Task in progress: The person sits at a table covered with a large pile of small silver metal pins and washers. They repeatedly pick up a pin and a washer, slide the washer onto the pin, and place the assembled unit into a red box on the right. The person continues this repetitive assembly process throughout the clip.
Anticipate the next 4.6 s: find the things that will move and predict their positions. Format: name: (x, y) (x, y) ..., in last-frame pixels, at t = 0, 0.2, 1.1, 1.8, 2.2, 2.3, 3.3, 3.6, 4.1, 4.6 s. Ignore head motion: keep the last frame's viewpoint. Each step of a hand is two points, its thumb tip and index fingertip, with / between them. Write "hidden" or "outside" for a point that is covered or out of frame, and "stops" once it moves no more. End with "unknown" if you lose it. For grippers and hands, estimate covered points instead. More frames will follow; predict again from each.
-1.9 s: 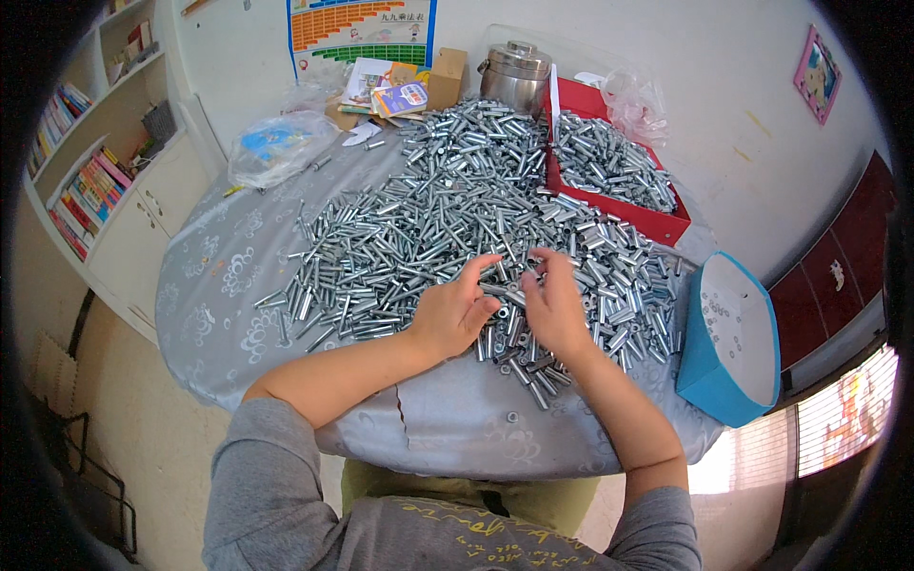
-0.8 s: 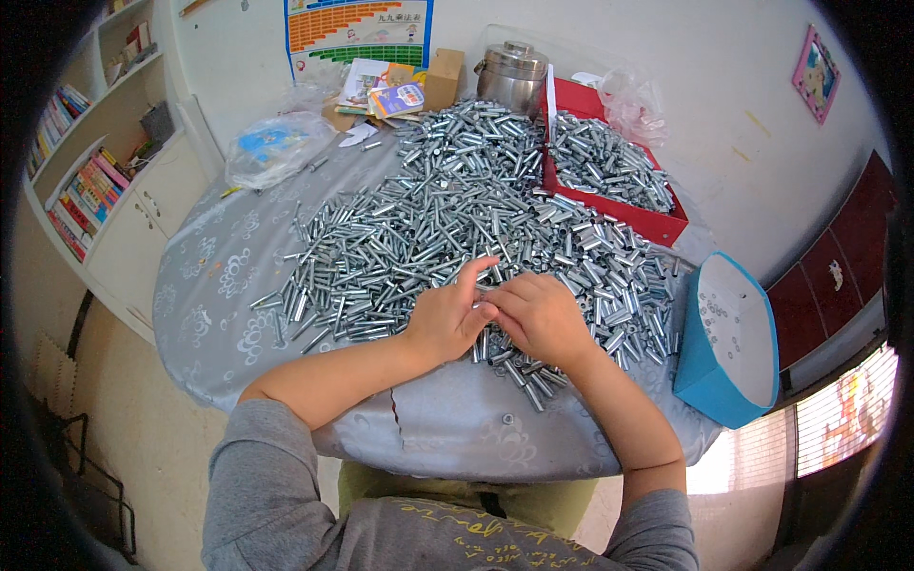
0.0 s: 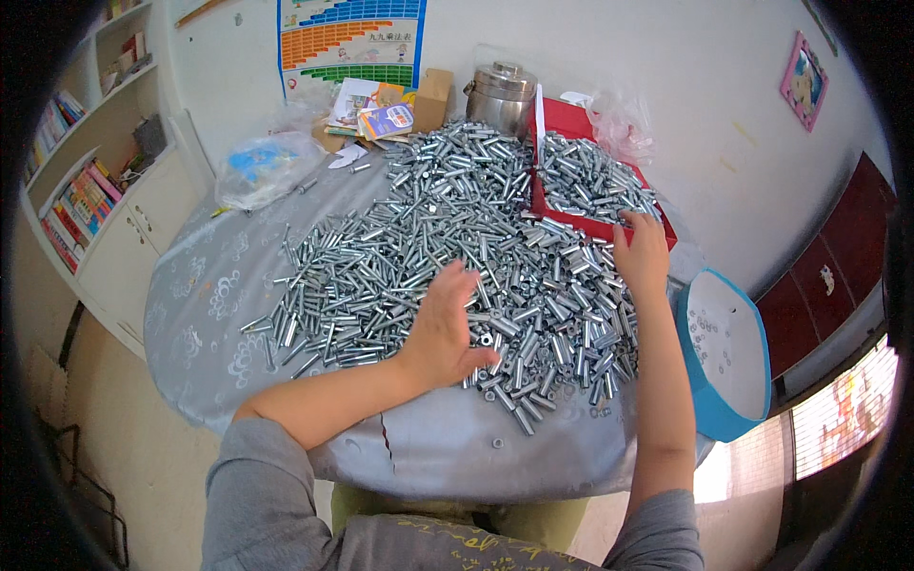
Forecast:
silver metal pin with sleeve: hidden hidden hidden (588, 193) (587, 200) (581, 201) (534, 268) (497, 307) (476, 325) (485, 327)
small silver nut: hidden hidden hidden hidden hidden hidden (518, 267) (477, 309) (475, 322) (487, 323)
left hand: (501, 362)/(471, 274) (509, 391)/(514, 328) (509, 375)/(525, 343) (509, 373)/(526, 347) (508, 380)/(528, 355) (508, 382)/(528, 357) (513, 357)/(501, 293) (509, 374)/(484, 278) (485, 375)/(486, 326) (501, 378)/(474, 327)
right hand: (618, 229)/(625, 213) (602, 215)/(599, 202) (596, 193)/(600, 189) (593, 194)/(583, 183) (589, 203)/(588, 199) (584, 207)/(585, 201) (536, 272)/(530, 262) (504, 309)/(500, 301) (479, 344)/(481, 333) (488, 339)/(495, 322)

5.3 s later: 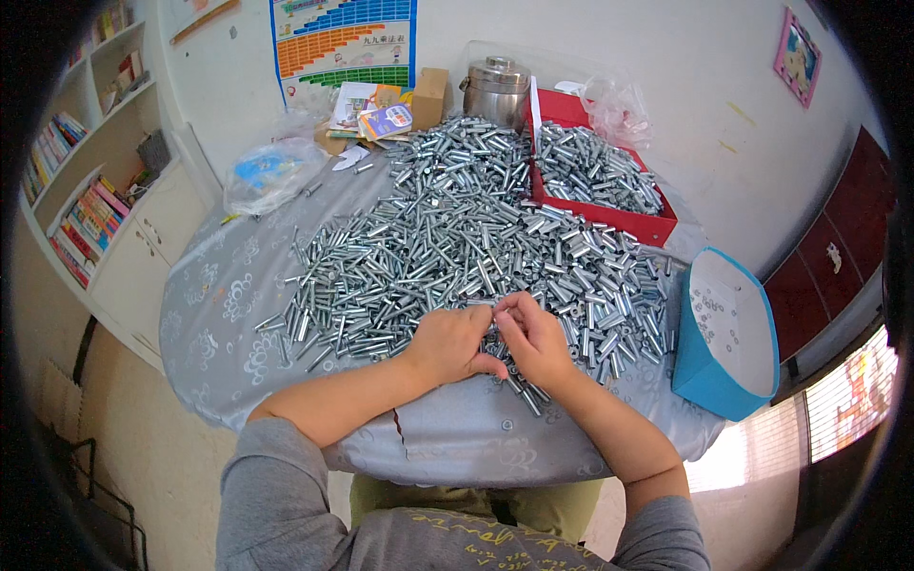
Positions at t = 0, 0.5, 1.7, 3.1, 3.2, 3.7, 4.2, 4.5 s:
silver metal pin with sleeve: (494, 317) (492, 323) (500, 332) (495, 330) (495, 333) (488, 332) stops
small silver nut: (497, 310) (497, 316) (505, 324) (501, 322) (501, 323) (493, 327) (492, 334) (497, 325)
left hand: (508, 379)/(480, 324) (509, 378)/(478, 327) (509, 350)/(492, 339) (505, 366)/(486, 338) (502, 350)/(486, 339) (489, 331)/(475, 347) (480, 321)/(472, 342) (482, 325)/(468, 345)
right hand: (498, 319)/(501, 313) (497, 329)/(499, 323) (508, 319)/(513, 314) (502, 324)/(517, 341) (503, 319)/(517, 340) (488, 330)/(508, 347) (487, 341)/(502, 340) (495, 337)/(497, 322)

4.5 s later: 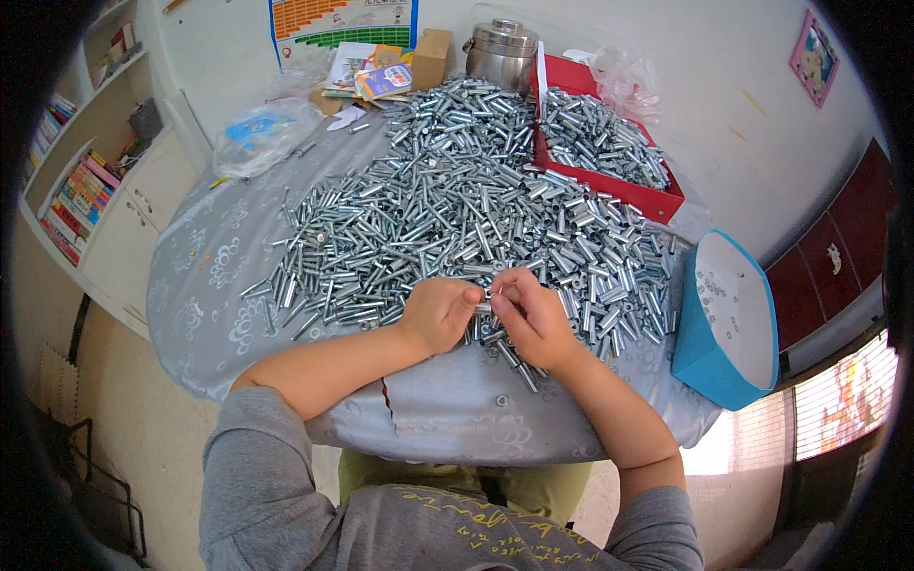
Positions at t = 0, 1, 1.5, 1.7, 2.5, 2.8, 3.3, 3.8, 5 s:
right hand: (494, 307)/(496, 290) (504, 300)/(496, 274) (499, 303)/(494, 277) (497, 305)/(488, 281) (497, 302)/(490, 274) (503, 295)/(499, 266) (519, 277)/(523, 259) (512, 291)/(518, 293) (495, 303)/(502, 298)

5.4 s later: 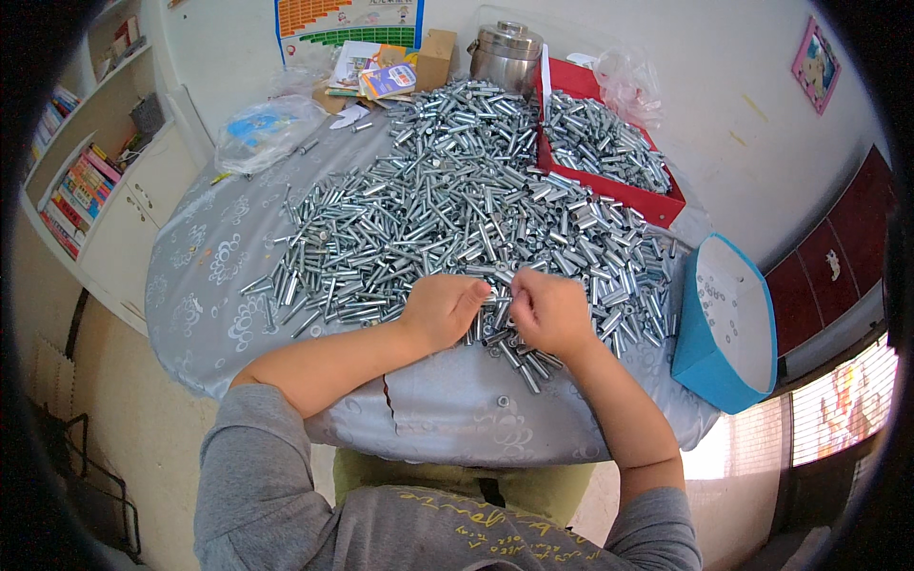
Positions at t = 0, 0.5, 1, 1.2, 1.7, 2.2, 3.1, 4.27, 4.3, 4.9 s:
silver metal pin with sleeve: (493, 298) (490, 294) (503, 286) (565, 231) hidden hidden hidden hidden hidden hidden
silver metal pin with sleeve: hidden hidden hidden hidden hidden hidden (599, 151) (587, 118) (585, 117) hidden
left hand: (489, 286)/(467, 306) (489, 284)/(479, 302) (493, 285)/(473, 299) (473, 264)/(463, 266) (496, 313)/(485, 241) (521, 378)/(536, 330) (516, 365)/(526, 330) (551, 86)/(584, 133) (545, 81)/(577, 138) (591, 92)/(555, 158)
right hand: (516, 289)/(522, 289) (493, 308)/(497, 287) (517, 290)/(520, 274) (577, 244)/(585, 228) (614, 231)/(623, 214) (618, 168)/(626, 154) (597, 146)/(592, 142) (603, 112)/(603, 118) (606, 112)/(606, 117) (578, 125)/(571, 131)

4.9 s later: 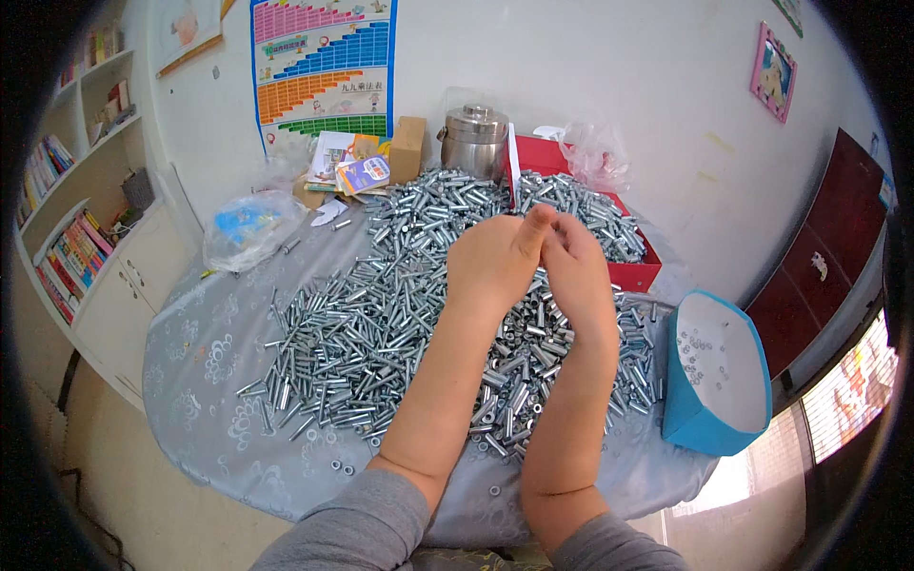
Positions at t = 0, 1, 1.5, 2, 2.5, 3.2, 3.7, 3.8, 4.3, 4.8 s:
left hand: (548, 198)/(523, 258) (556, 200)/(528, 255) (559, 193)/(533, 254) (562, 199)/(539, 244) (557, 200)/(543, 247) (556, 203)/(534, 258) (557, 201)/(531, 258) (556, 199)/(527, 263) (551, 201)/(524, 264) (546, 202)/(520, 265)
right hand: (542, 223)/(537, 227) (544, 218)/(543, 227) (557, 221)/(545, 220) (550, 221)/(543, 219) (546, 220)/(544, 224) (554, 220)/(546, 222) (555, 231)/(537, 235) (548, 236)/(532, 239) (553, 231)/(541, 232) (560, 230)/(557, 226)

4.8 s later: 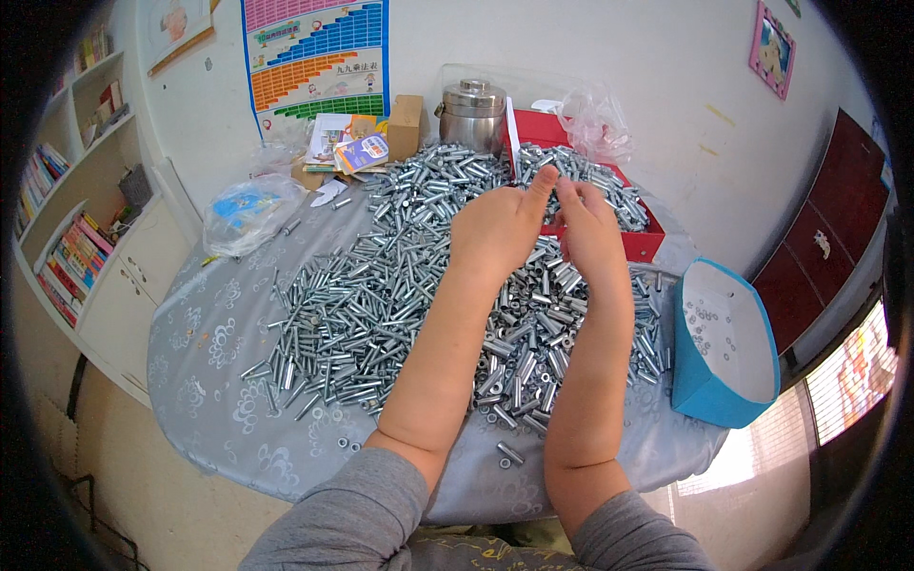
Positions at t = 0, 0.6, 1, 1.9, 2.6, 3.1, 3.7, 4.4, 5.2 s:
left hand: (548, 165)/(524, 232) (556, 169)/(528, 239) (552, 167)/(528, 233) (537, 164)/(520, 223) (535, 162)/(516, 219) (538, 167)/(521, 226) (538, 175)/(519, 233) (507, 162)/(439, 152) (515, 167)/(470, 162)
right hand: (564, 196)/(560, 193) (566, 201)/(555, 195) (552, 198)/(548, 185) (553, 184)/(561, 186) (553, 188)/(551, 200) (531, 210)/(536, 228) (533, 217)/(540, 232) (590, 194)/(659, 164) (531, 214)/(549, 222)

